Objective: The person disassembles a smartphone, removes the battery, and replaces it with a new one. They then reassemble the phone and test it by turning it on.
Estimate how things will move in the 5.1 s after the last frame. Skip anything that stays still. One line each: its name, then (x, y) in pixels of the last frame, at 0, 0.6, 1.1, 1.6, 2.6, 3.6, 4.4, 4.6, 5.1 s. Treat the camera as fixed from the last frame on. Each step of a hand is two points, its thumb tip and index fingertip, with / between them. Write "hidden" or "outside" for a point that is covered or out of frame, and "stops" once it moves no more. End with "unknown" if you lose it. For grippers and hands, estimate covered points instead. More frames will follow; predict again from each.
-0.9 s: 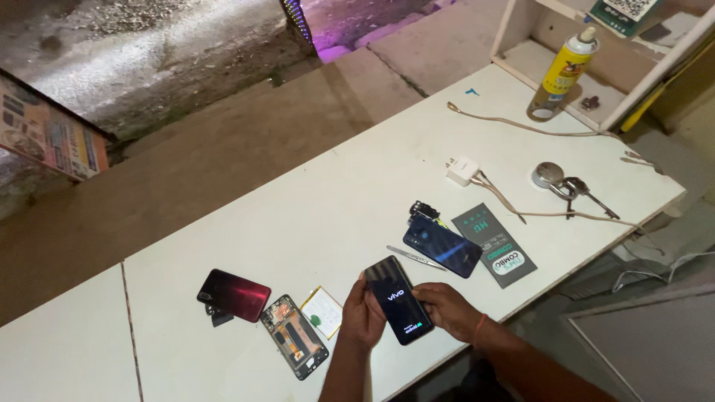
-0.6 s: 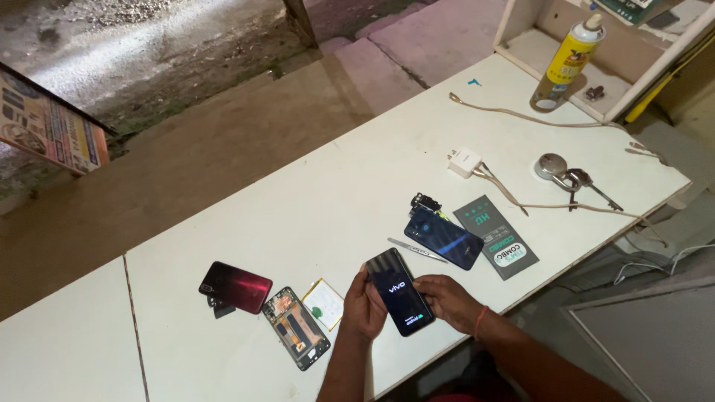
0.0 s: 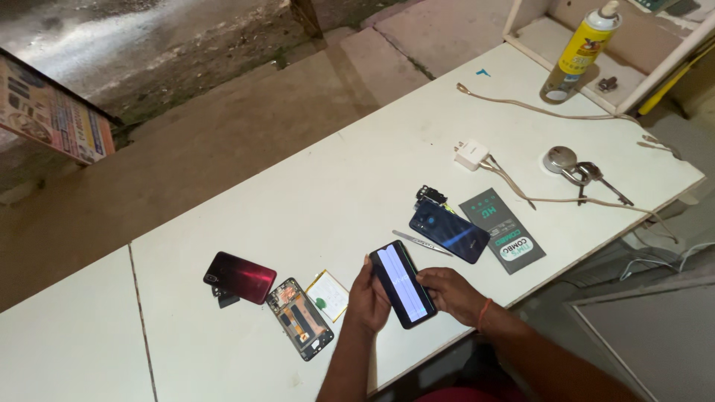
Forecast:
black Vivo smartphone with lit screen: (402, 284) (389, 282) stops
left hand: (366, 260)/(383, 255) (352, 262)/(374, 258) (349, 267)/(371, 258) (349, 266)/(367, 260) (350, 271)/(368, 262) (356, 279)/(368, 262) (350, 269)/(371, 262) stops
right hand: (419, 275)/(408, 283) (404, 273)/(395, 280) (399, 271)/(393, 283) (399, 275)/(398, 285) (406, 283)/(392, 285) (407, 282)/(393, 283) (406, 281)/(392, 282) (407, 281)/(392, 282) (403, 274)/(393, 282)

